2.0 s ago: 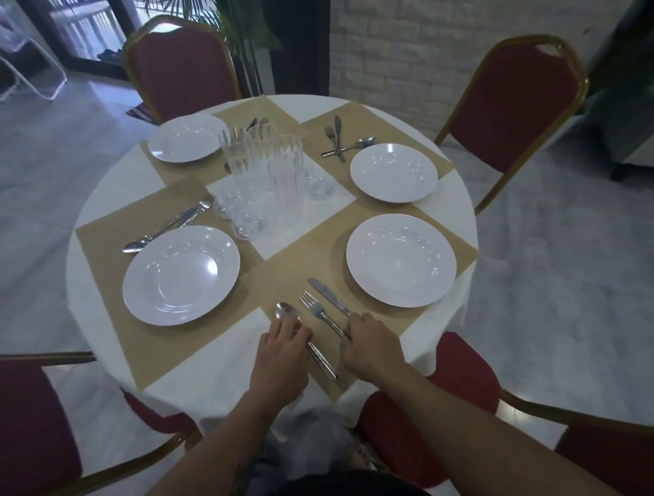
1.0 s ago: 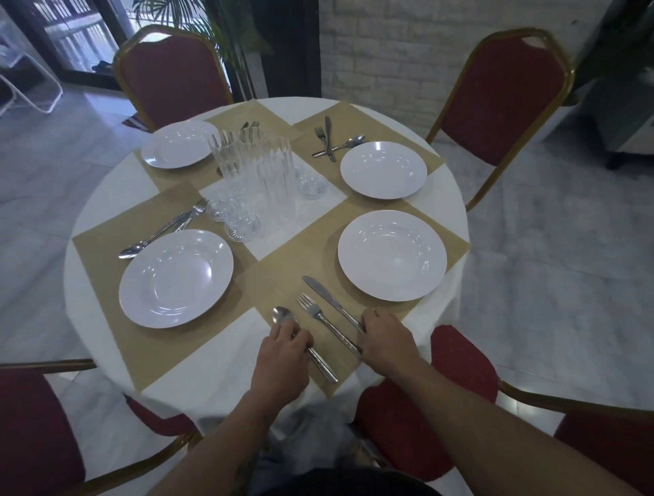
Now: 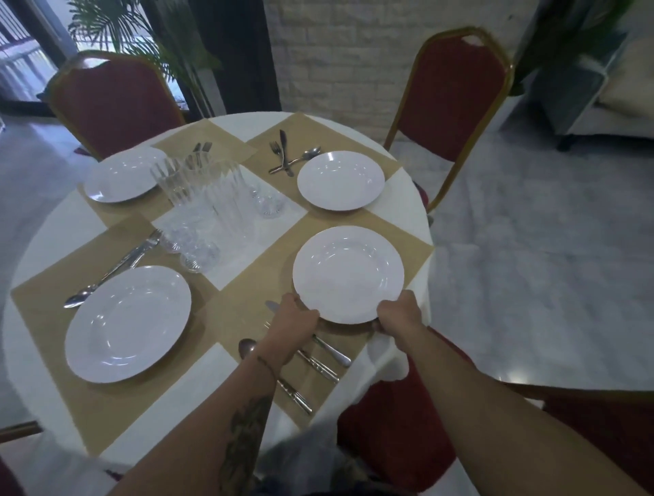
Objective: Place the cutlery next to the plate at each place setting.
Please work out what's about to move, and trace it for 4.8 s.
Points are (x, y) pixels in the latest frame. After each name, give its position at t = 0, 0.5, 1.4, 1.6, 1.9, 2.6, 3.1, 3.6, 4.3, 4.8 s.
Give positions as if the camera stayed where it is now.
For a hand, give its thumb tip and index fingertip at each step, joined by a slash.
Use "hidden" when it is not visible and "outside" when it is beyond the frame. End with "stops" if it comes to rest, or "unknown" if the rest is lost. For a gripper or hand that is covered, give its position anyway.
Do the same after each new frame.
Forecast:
large white plate: (128, 323) (128, 323) (128, 323) (128, 323) (128, 323) (125, 328) (117, 329) (111, 327) stops
bunch of steel cutlery: (118, 268) (118, 268) (118, 268) (118, 268) (118, 268) (118, 268) (118, 268) (113, 262) (115, 254) (90, 280)
left hand: (317, 314)/(303, 299) (315, 312)/(300, 295) (230, 307)/(230, 296) (170, 313)/(174, 300) (70, 329)/(82, 311) (45, 356)/(74, 336) (41, 346)/(63, 328) (69, 283)/(81, 276) (107, 257)/(110, 255) (119, 248)/(125, 240)
right hand: (382, 311)/(385, 298) (388, 317)/(384, 306) (278, 302)/(296, 280) (247, 308)/(248, 283) (175, 323)/(192, 301) (176, 332)/(192, 310) (163, 334)/(166, 325) (150, 341)/(155, 327) (182, 332)/(179, 322) (208, 275)/(225, 258)

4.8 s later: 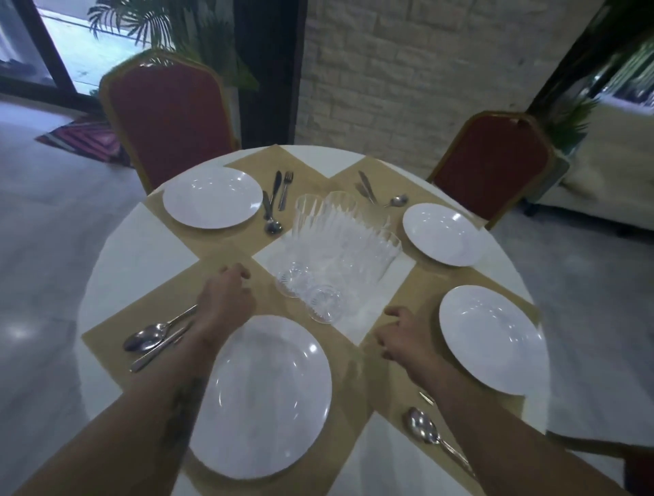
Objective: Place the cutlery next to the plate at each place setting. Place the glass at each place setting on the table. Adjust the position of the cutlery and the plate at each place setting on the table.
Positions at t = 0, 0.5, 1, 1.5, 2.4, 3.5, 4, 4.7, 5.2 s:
tall clear glass: (342, 271) (357, 273) (389, 296) (399, 336) (389, 353) stops
left hand: (247, 289)/(248, 278) (314, 303)/(302, 296) (352, 340)/(349, 329) (377, 385)/(363, 360) (395, 383)/(366, 372) (439, 442)/(442, 447) outside outside outside
right hand: (378, 333)/(383, 313) (366, 268)/(390, 258) (396, 269)/(403, 262) (410, 349)/(408, 329) (395, 381)/(392, 349) (488, 415)/(480, 379) outside outside outside

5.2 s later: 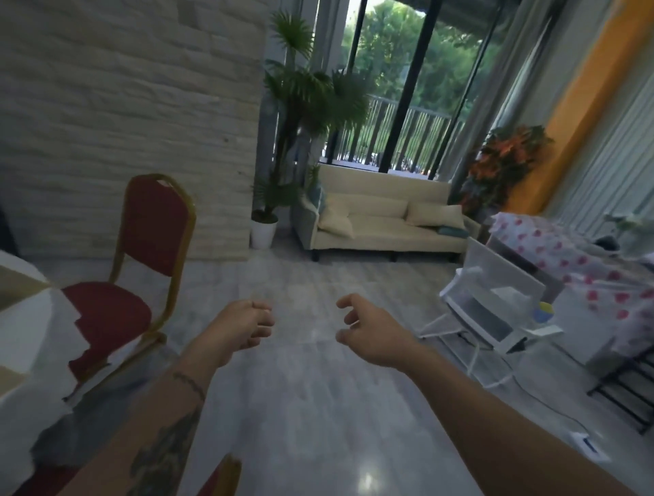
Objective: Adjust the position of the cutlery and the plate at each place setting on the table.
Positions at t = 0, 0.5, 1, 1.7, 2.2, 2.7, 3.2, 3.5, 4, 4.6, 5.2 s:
steel table knife: outside outside outside outside outside outside outside outside outside (2, 265) outside
left hand: (273, 316)/(273, 310) (254, 275)/(253, 272) (134, 270)/(130, 269) outside outside outside outside outside outside outside outside
right hand: (336, 328)/(339, 302) (305, 259)/(299, 248) (184, 246)/(172, 240) (16, 248)/outside outside outside outside outside outside outside outside

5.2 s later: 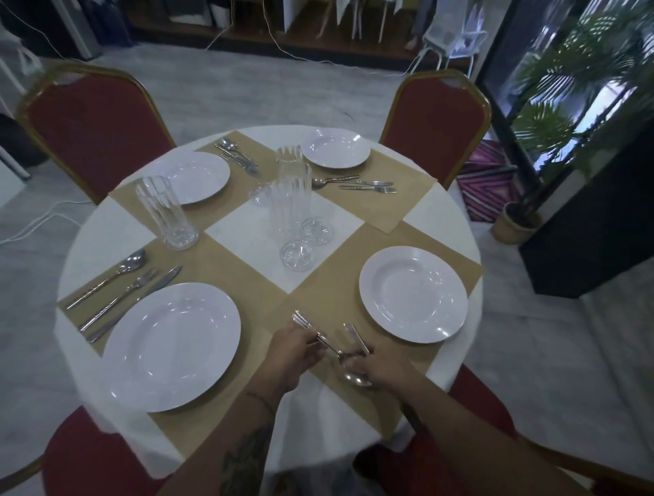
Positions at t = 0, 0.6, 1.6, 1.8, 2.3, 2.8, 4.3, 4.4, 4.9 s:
white deep plate: (413, 294) (413, 294) (413, 294) (413, 294) (413, 294) (413, 294) (408, 294) (411, 294) (409, 269)
steel spoon: (337, 355) (345, 366) (364, 381) (369, 395) stops
steel fork: (319, 336) (320, 394) (300, 346) (294, 348) (323, 351) (395, 370) stops
steel table knife: (380, 370) (375, 319) (361, 340) (354, 346) (393, 365) (408, 350) (457, 333) (466, 337) (433, 343)
left hand: (321, 333)/(320, 328) (330, 389)/(336, 387) (301, 359)/(300, 366) (306, 372)/(303, 373) (328, 380)/(331, 370) (374, 380)/(379, 382) (380, 321)/(355, 310) (383, 324)/(377, 322) (375, 311)/(373, 303)
right hand: (349, 368)/(344, 365) (356, 323)/(370, 337) (351, 358)/(357, 358) (341, 362)/(350, 362) (364, 348)/(366, 350) (393, 347)/(401, 362) (452, 324)/(447, 331) (473, 320)/(471, 325) (457, 345)/(448, 343)

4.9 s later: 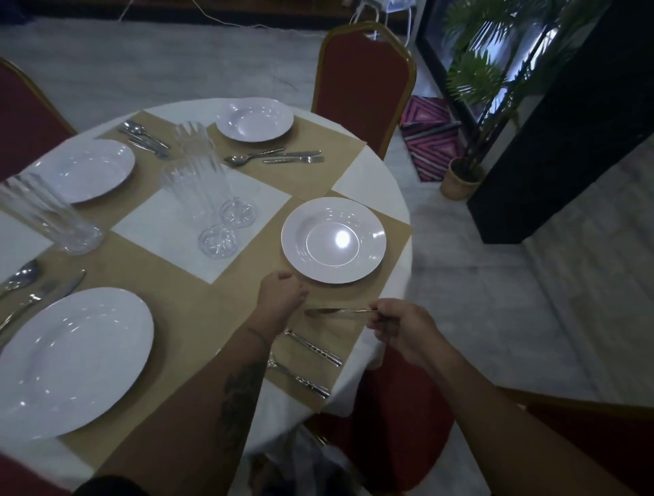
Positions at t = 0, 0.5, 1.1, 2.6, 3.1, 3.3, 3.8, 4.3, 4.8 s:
white deep plate: (333, 239) (333, 239) (333, 239) (333, 239) (333, 239) (333, 239) (333, 239) (332, 240) (331, 262)
steel fork: (311, 347) (311, 347) (299, 345) (295, 337) (293, 338) (300, 343) stops
steel table knife: (353, 312) (323, 314) (306, 315) (294, 317) (294, 317) (295, 316) (300, 317) (308, 323) (308, 323)
left hand: (299, 288)/(297, 280) (257, 334)/(261, 321) (285, 360)/(290, 333) (281, 388)/(290, 377) (276, 391)/(286, 381) (276, 388)/(285, 379) (280, 388)/(288, 377) (271, 298)/(282, 281) (288, 286)/(278, 264)
right hand: (378, 309)/(369, 308) (353, 320)/(355, 319) (334, 347)/(326, 331) (330, 342)/(328, 333) (315, 354)/(313, 347) (321, 340)/(322, 336) (340, 339)/(339, 331) (363, 274)/(359, 265) (370, 302)/(362, 291)

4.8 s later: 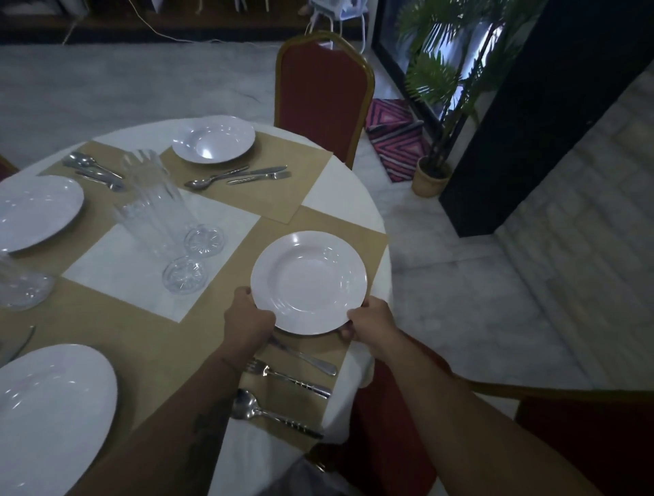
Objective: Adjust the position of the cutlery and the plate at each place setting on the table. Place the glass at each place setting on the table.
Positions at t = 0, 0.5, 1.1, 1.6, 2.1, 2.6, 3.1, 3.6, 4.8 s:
white deep plate: (309, 282) (316, 282) (329, 274) stops
tall clear glass: (160, 246) (160, 246) (160, 246) (158, 242) (129, 277) (146, 337) (147, 342) (117, 377) hidden
left hand: (265, 315)/(253, 291) (264, 325)/(258, 300) (152, 307)/(159, 294) (168, 233)/(142, 230) (135, 275)/(106, 270) (165, 349)/(135, 341) (166, 359)/(144, 341) (128, 362)/(49, 343) outside/(652, 293)
right hand: (354, 320)/(344, 309) (362, 313)/(363, 302) (246, 285)/(241, 265) (170, 293)/(189, 264) (166, 331)/(187, 285) (183, 374)/(187, 338) (193, 375)/(200, 338) (278, 365)/(282, 325) outside

